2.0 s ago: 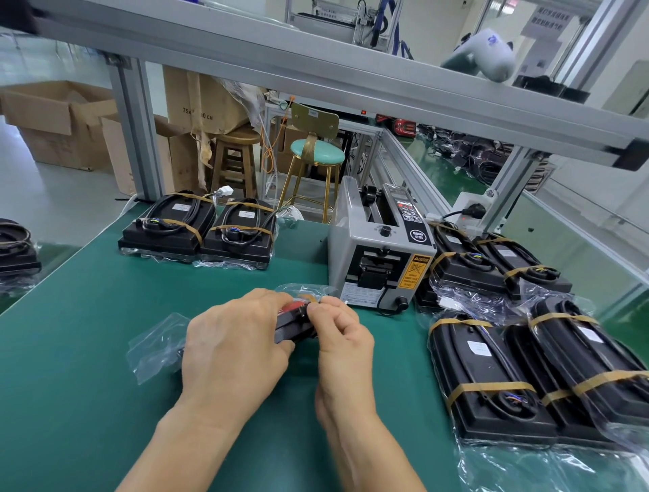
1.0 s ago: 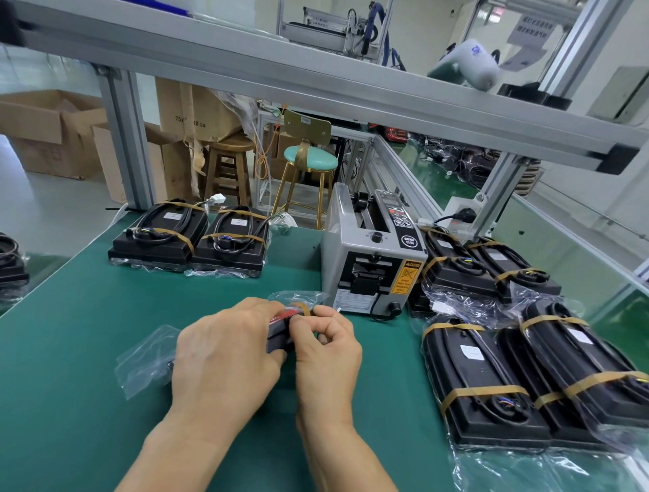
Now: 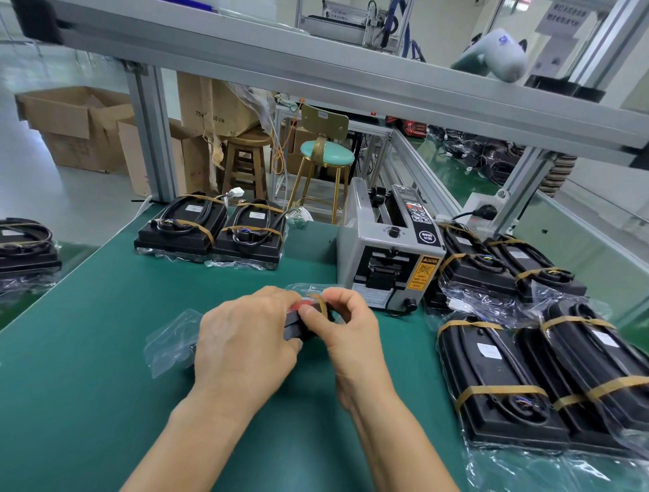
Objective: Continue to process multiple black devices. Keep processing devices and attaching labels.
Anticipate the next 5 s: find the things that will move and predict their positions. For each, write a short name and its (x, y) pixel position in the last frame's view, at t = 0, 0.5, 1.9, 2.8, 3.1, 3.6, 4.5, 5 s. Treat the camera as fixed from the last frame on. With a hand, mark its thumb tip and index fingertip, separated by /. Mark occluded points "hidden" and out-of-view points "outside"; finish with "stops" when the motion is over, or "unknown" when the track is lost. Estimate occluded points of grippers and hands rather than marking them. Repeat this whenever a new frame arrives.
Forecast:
black lamp unit with rubber bands and cable: (292, 323) (292, 324) (312, 316) (167, 191) (180, 196) stops
black lamp unit with rubber bands and cable: (604, 363) (604, 363) (604, 363) (604, 363) (604, 363) (604, 363) (604, 363) (626, 371)
left hand: (298, 334)/(300, 308) (292, 350)/(302, 314) (261, 332)/(289, 267) (131, 194)/(137, 197) (151, 189)/(150, 193) (139, 198)/(134, 211) (251, 253)/(244, 233) (343, 345)/(351, 326)
right hand: (293, 314)/(316, 296) (294, 320)/(311, 292) (309, 378)/(319, 301) (237, 345)/(250, 295) (221, 379)/(234, 348) (238, 362)/(241, 318) (418, 325)/(429, 277) (565, 350)/(617, 322)

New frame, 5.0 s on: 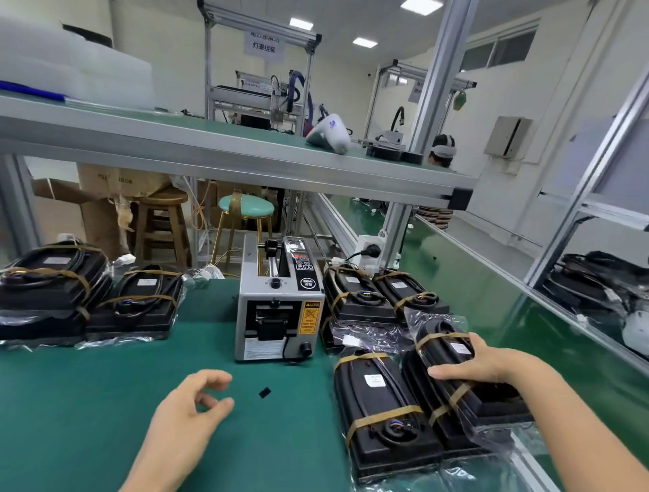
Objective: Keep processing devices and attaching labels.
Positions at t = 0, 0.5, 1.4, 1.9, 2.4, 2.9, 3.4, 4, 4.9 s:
black lamp unit with rubber bands and cable: (469, 375) (378, 359) (157, 408) (161, 404) (137, 392) (126, 409) (114, 426) (130, 391) (133, 407)
left hand: (230, 410)/(234, 387) (318, 368)/(307, 336) (168, 444)/(160, 329) (156, 430)/(201, 348) (163, 422)/(159, 362) (149, 440)/(158, 377) (141, 430)/(151, 388) (172, 420)/(164, 354) (180, 415)/(175, 359)
right hand: (424, 368)/(470, 332) (335, 410)/(384, 288) (204, 337)/(204, 337) (200, 356)/(196, 356) (283, 339)/(275, 340) (286, 323)/(285, 329) (277, 317)/(280, 321) (232, 327)/(229, 341) (184, 382)/(179, 396)

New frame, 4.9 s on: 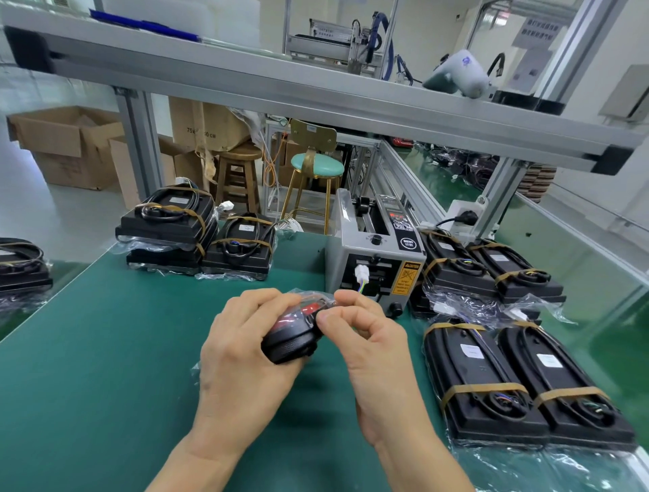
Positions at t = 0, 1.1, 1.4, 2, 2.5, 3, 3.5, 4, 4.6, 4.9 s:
black lamp unit with rubber bands and cable: (293, 331) (293, 333) (289, 334) (268, 330) (302, 339) (299, 345) (297, 346) (301, 351) (307, 354) (298, 340)
left hand: (307, 347)/(302, 296) (306, 345)/(302, 298) (306, 347)/(305, 295) (271, 353)/(255, 287) (271, 316)/(256, 250) (265, 333)/(271, 313) (268, 347)/(277, 326) (300, 325)/(288, 327) (299, 306)/(295, 319) (288, 313)/(301, 315)
right hand: (317, 318)/(316, 329) (311, 321)/(311, 327) (314, 314)/(325, 298) (321, 359)/(350, 298) (306, 359)/(321, 309) (306, 364)/(318, 314) (313, 316)/(318, 324) (319, 300)/(317, 303) (306, 336)/(309, 321) (306, 356)/(310, 306)

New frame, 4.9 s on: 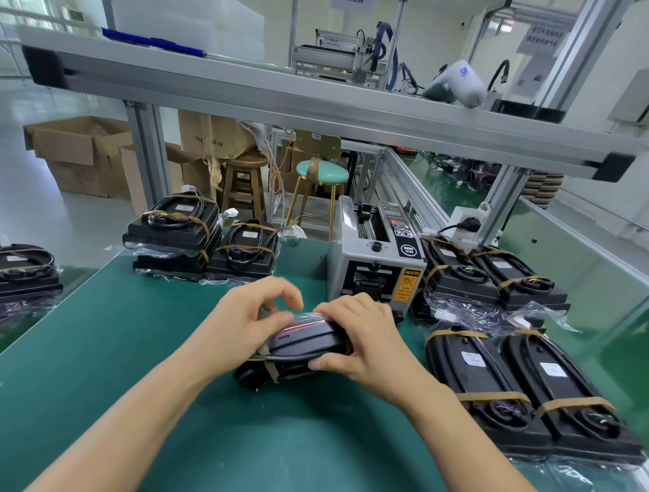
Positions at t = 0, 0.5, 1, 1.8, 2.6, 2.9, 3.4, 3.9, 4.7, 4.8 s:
black lamp unit with rubber bands and cable: (297, 346) (275, 341) (268, 342) (271, 338) (283, 330) (284, 331) (274, 338) (270, 339) (283, 337) (285, 333)
left hand: (288, 319)/(300, 321) (249, 335)/(255, 328) (257, 321)/(252, 329) (247, 339)/(256, 330) (263, 378)/(259, 330) (268, 378)/(261, 334) (268, 388)/(264, 335) (268, 384)/(264, 335) stops
right hand: (305, 362)/(309, 312) (283, 355)/(287, 308) (279, 353)/(282, 305) (281, 349)/(281, 305) (381, 281)/(377, 282) (373, 275)/(378, 280) (275, 328)/(272, 346) (268, 337)/(267, 355) (285, 336)/(300, 312) (279, 333)/(300, 305)

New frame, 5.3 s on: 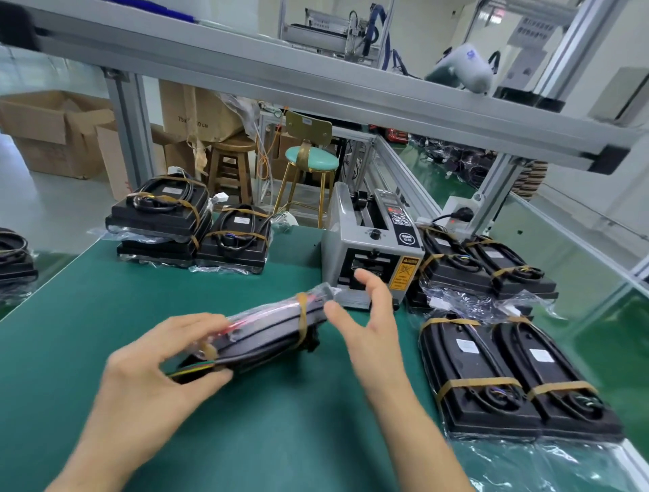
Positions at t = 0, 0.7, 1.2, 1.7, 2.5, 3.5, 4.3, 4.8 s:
black lamp unit with rubber bands and cable: (259, 333) (279, 341) (283, 329) (291, 332) stops
left hand: (226, 384)/(229, 327) (301, 369)/(326, 284) (288, 357)/(295, 313) (291, 353)/(306, 310) (296, 339)/(296, 305) stops
right hand: (318, 309)/(342, 272) (307, 302)/(310, 303) (385, 277)/(381, 276) (371, 266)/(374, 270) (317, 309)/(316, 326) (315, 311)/(315, 329) stops

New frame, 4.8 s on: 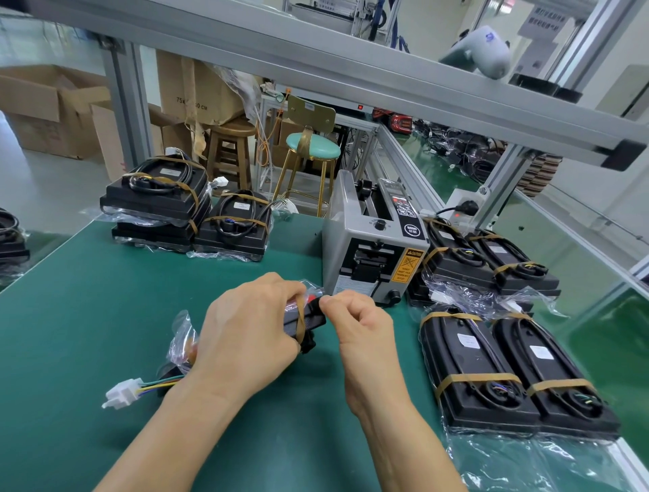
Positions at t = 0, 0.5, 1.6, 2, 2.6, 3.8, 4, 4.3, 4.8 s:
black lamp unit with rubber bands and cable: (290, 319) (290, 320) (292, 320) (292, 321) (292, 322) (291, 319) (290, 314) (283, 308) (259, 267)
small piece of black tape: (317, 302) (317, 304) (331, 300) (337, 299) (317, 306) hidden hidden hidden hidden
left hand: (295, 331)/(300, 296) (294, 333)/(302, 297) (296, 334)/(304, 296) (295, 332)/(305, 297) (297, 332)/(305, 296) (296, 338)/(303, 303) (295, 344)/(307, 301) (287, 340)/(298, 251) (272, 269)/(275, 213)
right hand: (321, 303)/(316, 323) (320, 305)/(316, 321) (335, 303)/(333, 306) (333, 295)/(333, 306) (315, 301)/(314, 314) (309, 307)/(324, 293) (314, 312)/(337, 283) (296, 349)/(314, 253) (279, 289)/(284, 242)

